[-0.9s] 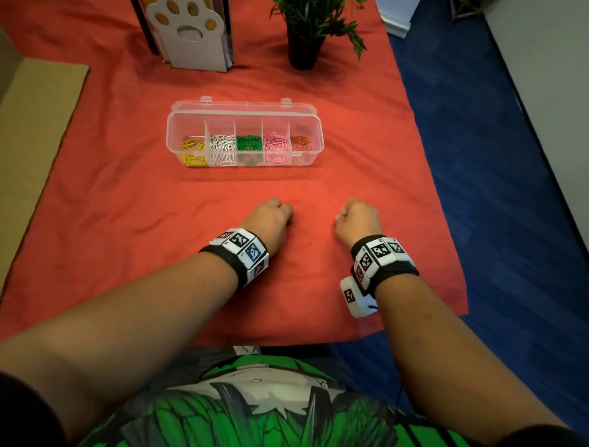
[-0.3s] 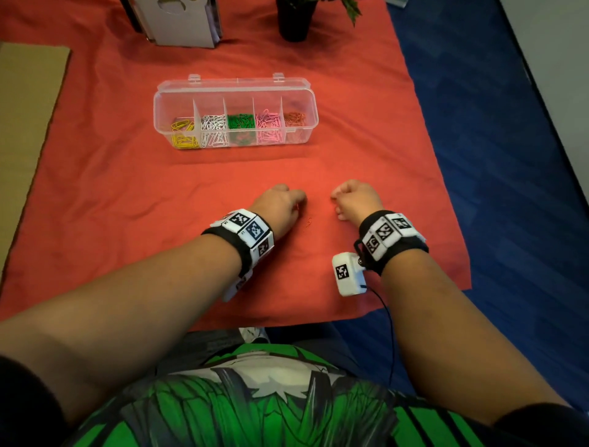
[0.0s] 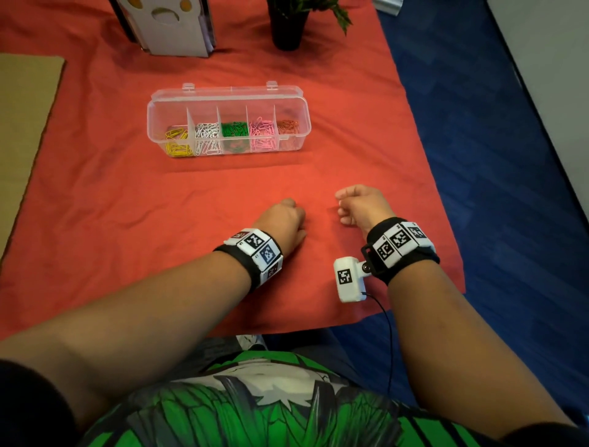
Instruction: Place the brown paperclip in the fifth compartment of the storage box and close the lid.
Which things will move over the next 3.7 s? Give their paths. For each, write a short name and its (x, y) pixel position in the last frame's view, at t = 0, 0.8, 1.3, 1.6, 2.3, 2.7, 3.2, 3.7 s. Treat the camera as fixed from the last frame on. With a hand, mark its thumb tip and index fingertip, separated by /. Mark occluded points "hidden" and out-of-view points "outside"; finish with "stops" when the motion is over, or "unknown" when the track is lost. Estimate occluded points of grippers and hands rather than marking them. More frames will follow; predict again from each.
clear plastic storage box with hinged lid: (229, 123) (229, 123) (229, 123) (234, 124) (222, 130) (216, 137) (221, 138) (225, 136)
left hand: (304, 230)/(298, 225) (281, 126)/(282, 124) (285, 112)/(289, 105) (166, 114)/(145, 90) (148, 133)/(136, 130) (118, 129)/(125, 126) (150, 141)/(141, 133) (149, 142)/(141, 135)
right hand: (344, 205)/(337, 197) (322, 108)/(306, 99) (316, 110)/(313, 103) (301, 120)/(293, 102) (301, 134)/(287, 92) (280, 127)/(269, 104) (290, 147)/(270, 113) (174, 154)/(187, 107)

